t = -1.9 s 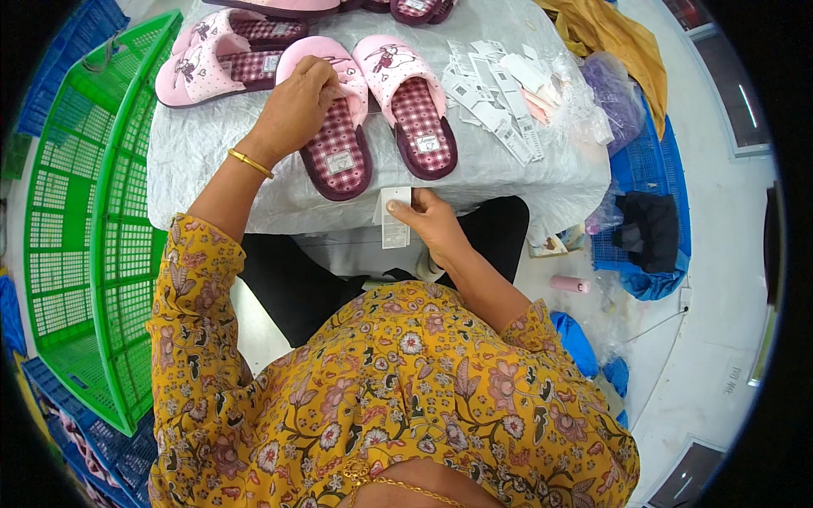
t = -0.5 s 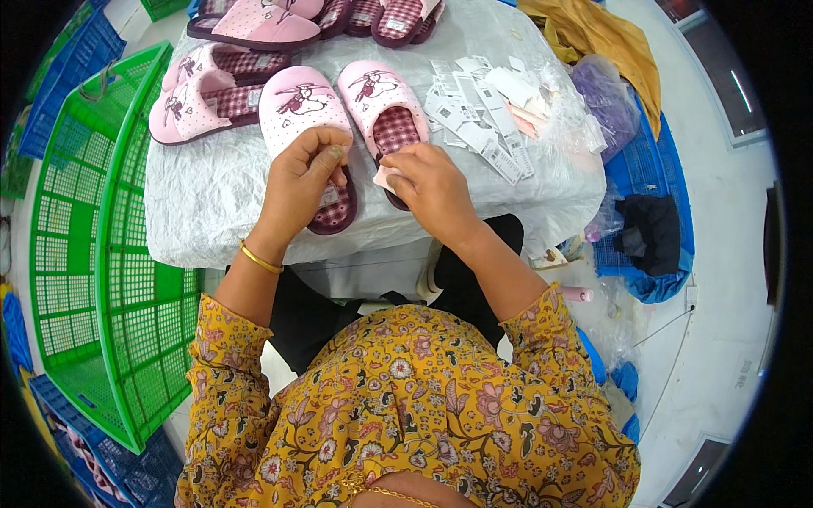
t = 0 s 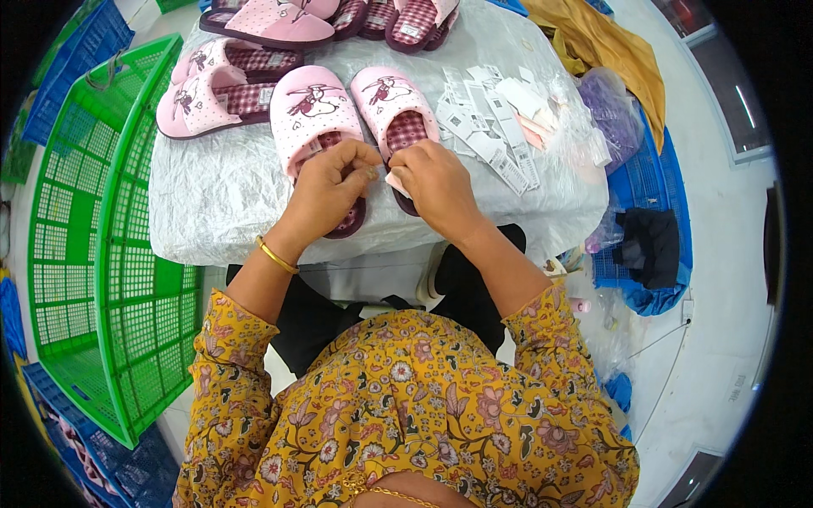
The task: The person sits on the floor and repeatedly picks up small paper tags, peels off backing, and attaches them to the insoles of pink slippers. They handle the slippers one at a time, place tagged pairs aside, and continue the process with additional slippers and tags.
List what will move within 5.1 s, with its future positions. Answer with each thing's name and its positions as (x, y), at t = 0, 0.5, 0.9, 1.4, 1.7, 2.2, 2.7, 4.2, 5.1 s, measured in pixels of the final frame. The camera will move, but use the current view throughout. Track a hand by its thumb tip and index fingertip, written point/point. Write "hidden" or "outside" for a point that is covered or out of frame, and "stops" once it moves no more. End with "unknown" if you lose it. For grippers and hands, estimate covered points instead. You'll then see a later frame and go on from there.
pink slipper with plaid insole: (318, 140) (318, 140) (318, 140) (318, 140) (318, 140) (345, 153) outside hidden hidden
pink slipper with plaid insole: (399, 127) (399, 127) (399, 127) (399, 127) (399, 127) (395, 109) outside hidden hidden
pink slipper with plaid insole: (269, 23) (269, 23) (269, 23) (269, 23) (269, 23) (269, 23) (269, 23) (263, 45) (331, 126)
pink slipper with plaid insole: outside outside outside outside outside outside outside (279, 4) (411, 117)
bunch of pink and white tags: (396, 183) (399, 188) (401, 189) (399, 192) (403, 189) (450, 177) hidden hidden hidden
left hand: (371, 171)/(376, 164) (382, 174)/(383, 164) (383, 174)/(383, 168) (378, 172)/(378, 171) (356, 156)/(358, 142) (265, 155)/(263, 148) (278, 162)/(272, 153) (281, 7)/(271, 11) (359, 115)/(363, 113)
right hand: (397, 171)/(399, 166) (398, 173)/(399, 165) (397, 174)/(398, 165) (391, 180)/(398, 175) (385, 167)/(398, 154) (380, 139)/(379, 113) outside (482, 118)/(482, 111) (510, 139)/(519, 126)

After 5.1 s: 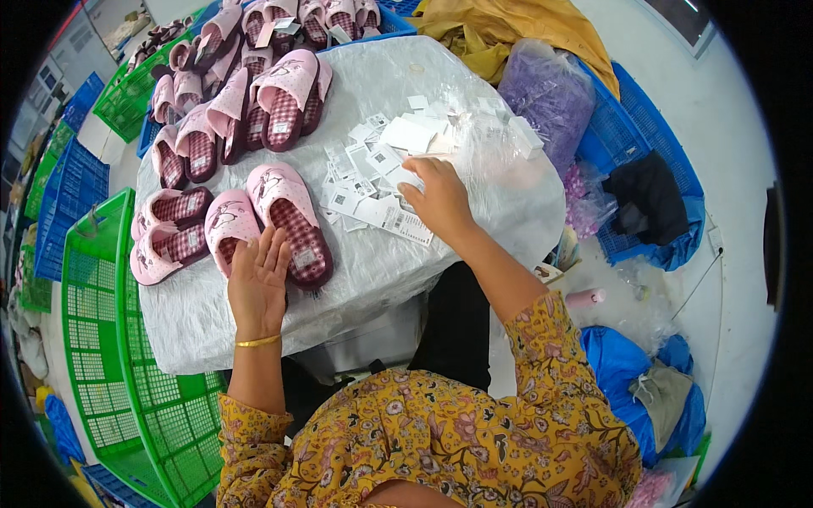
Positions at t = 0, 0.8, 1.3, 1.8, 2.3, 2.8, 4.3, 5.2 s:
pink paper tag: hidden hidden (396, 141) (353, 196) (393, 229) (362, 237) (365, 312) (362, 264)
long white barcode tag: (395, 221) (395, 221) (395, 221) (395, 221) (395, 221) (405, 221) (372, 271) (383, 276)
left hand: (245, 240)/(258, 230) (273, 284)/(274, 272) (286, 287)/(288, 275) (338, 257)/(337, 218) (387, 241)/(382, 238) (366, 243)/(365, 243) (373, 287)/(375, 291) (373, 290)/(376, 278)
right hand: (404, 187)/(408, 168) (406, 150)/(409, 141) (412, 135)/(413, 136) (375, 192)/(382, 185) (469, 239)/(472, 231) (428, 231)/(431, 213) (388, 280)/(387, 241) (396, 290)/(396, 267)

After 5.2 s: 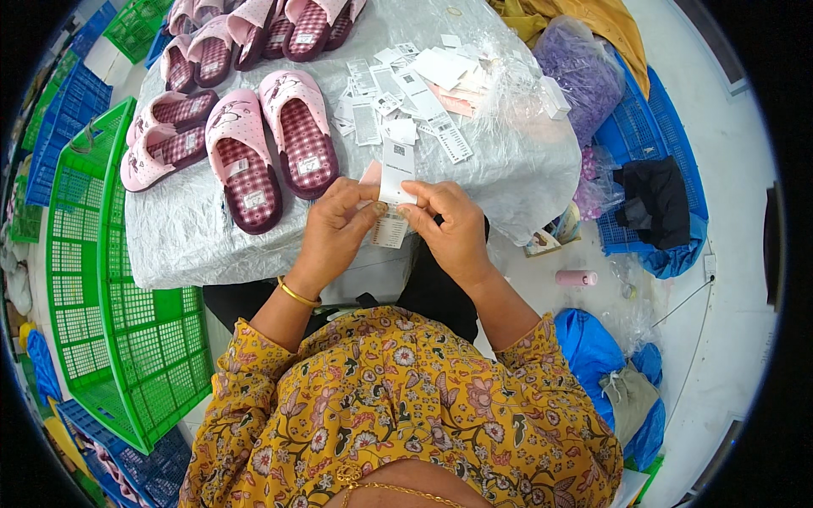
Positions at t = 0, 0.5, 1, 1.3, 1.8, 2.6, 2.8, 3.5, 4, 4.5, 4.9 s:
pink paper tag: (371, 179) (373, 180) (387, 180) (386, 180) (383, 206) (406, 213) (424, 167) (511, 131) (504, 137) (494, 134) (466, 245)
long white barcode tag: (396, 188) (400, 197) (392, 224) (394, 223) (402, 220) hidden hidden (499, 132) (491, 140) hidden hidden
thin plastic tag string: hidden hidden hidden hidden hidden hidden hidden hidden (514, 257) (536, 235) (475, 196)
left hand: (378, 210)/(383, 197) (383, 210)/(380, 197) (385, 212)/(383, 201) (378, 204)/(383, 200) (375, 202)/(374, 195) (399, 187)/(402, 186) (418, 139)/(420, 143) (508, 104)/(507, 109) (502, 112)/(501, 117) (485, 104)/(491, 110) (464, 213)/(467, 215)
right hand: (403, 213)/(409, 187) (406, 208)/(413, 195) (408, 206)/(412, 197) (413, 199)/(415, 199) (411, 192)/(414, 190) (436, 198)/(438, 190) (491, 181)/(494, 173) (533, 186)/(540, 185) (517, 244)/(511, 245) (552, 239)/(543, 235) (485, 202)/(470, 193)

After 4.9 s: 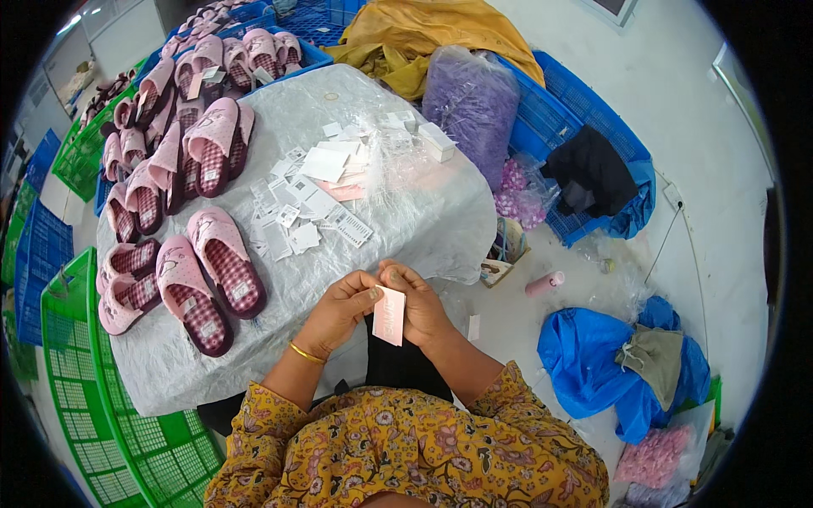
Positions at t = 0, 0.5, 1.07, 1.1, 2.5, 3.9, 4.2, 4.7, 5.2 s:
pink paper tag: (389, 315) (347, 342) (335, 326) (335, 326) (333, 321) hidden hidden hidden hidden
small white printed label: hidden hidden hidden hidden hidden hidden (272, 223) (252, 238) (289, 268)
thin plastic tag string: (384, 269) (352, 306) (367, 336) (370, 347) (363, 352) hidden hidden hidden hidden
left hand: (375, 290)/(378, 290) (344, 317)/(344, 317) (324, 308)/(326, 307) (324, 308)/(326, 307) (332, 324)/(331, 319) (282, 244)/(271, 228) (273, 239)/(261, 221) (248, 222)/(241, 218) (280, 279)/(278, 271)
right hand: (392, 271)/(380, 267) (367, 306)/(363, 291) (356, 313)/(357, 301) (354, 314)/(354, 301) (343, 319)/(341, 305) (345, 315)/(344, 309) (354, 309)/(355, 304) (343, 307)/(344, 300) (296, 287)/(301, 256)

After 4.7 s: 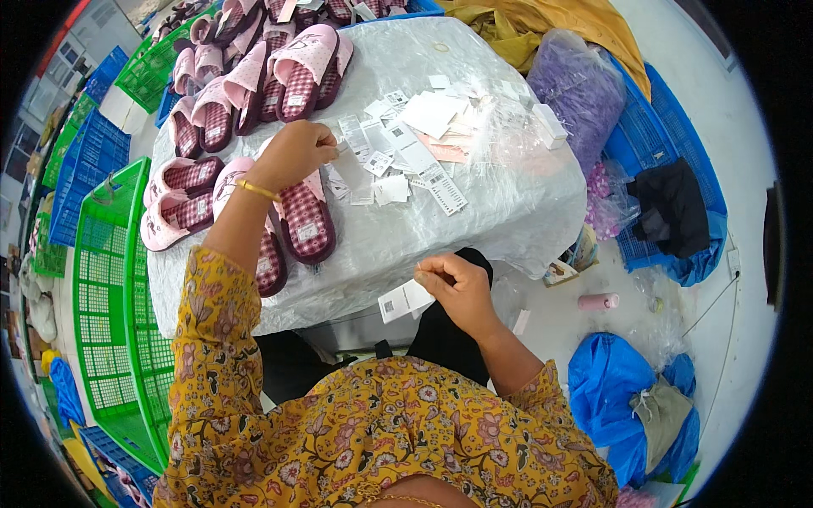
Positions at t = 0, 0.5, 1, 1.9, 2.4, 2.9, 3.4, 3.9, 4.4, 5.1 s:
pink slipper with plaid insole: (250, 229) (250, 229) (250, 229) (250, 229) (250, 229) (250, 229) (250, 229) (250, 229) (250, 229) (285, 234)
pink slipper with plaid insole: (300, 203) (300, 203) (300, 203) (300, 203) (300, 203) (300, 203) (300, 203) (300, 203) (300, 203) (311, 186)
long white barcode tag: (405, 300) (403, 285) (387, 297) (407, 285) (424, 289) (412, 272) (402, 277) (377, 290) (325, 310) (350, 293)
small white printed label: (334, 175) (374, 220) (376, 247) (374, 281) (406, 306) (392, 281) (381, 286) (354, 298) (298, 321) (308, 311)
small white printed label: (377, 163) (377, 163) (377, 163) (379, 165) (371, 145) (382, 219) (376, 250) (340, 284) (301, 322) (319, 311)
thin plastic tag string: hidden hidden hidden hidden hidden hidden hidden (373, 274) (352, 262) (327, 247)
left hand: (334, 158)/(327, 152) (361, 229)/(360, 220) (361, 248)/(366, 239) (372, 186)/(377, 165) (366, 155)/(367, 149) (370, 213)/(373, 213) (366, 233)/(375, 239) (361, 270)/(358, 268) (273, 236)/(281, 215) (291, 211)/(301, 195)
right hand: (419, 275)/(421, 267) (378, 243)/(390, 210) (376, 256)/(384, 234) (401, 267)/(402, 259) (419, 265)/(419, 256) (398, 234)/(401, 217) (394, 246)/(396, 236) (383, 276)/(385, 267) (339, 319)/(337, 311) (314, 207)/(315, 206)

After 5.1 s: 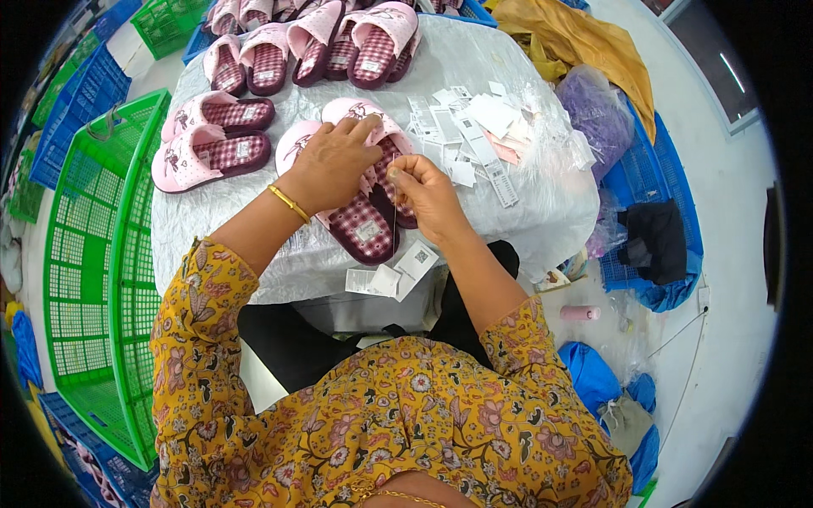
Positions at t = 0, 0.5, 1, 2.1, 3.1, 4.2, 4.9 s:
pink paper tag: hidden hidden (387, 290) (403, 281) (418, 273) stops
left hand: (356, 173)/(370, 159) (354, 174)/(358, 168) (352, 175)/(365, 167) (364, 156)/(365, 152) (346, 191)/(353, 175) (348, 191)/(352, 176) (350, 176)/(352, 169)
right hand: (390, 172)/(389, 172) (379, 183)/(383, 173) (381, 193)/(383, 175) (377, 173)/(381, 164) (372, 199)/(373, 178) (373, 195)/(377, 180) (365, 185)/(373, 171)

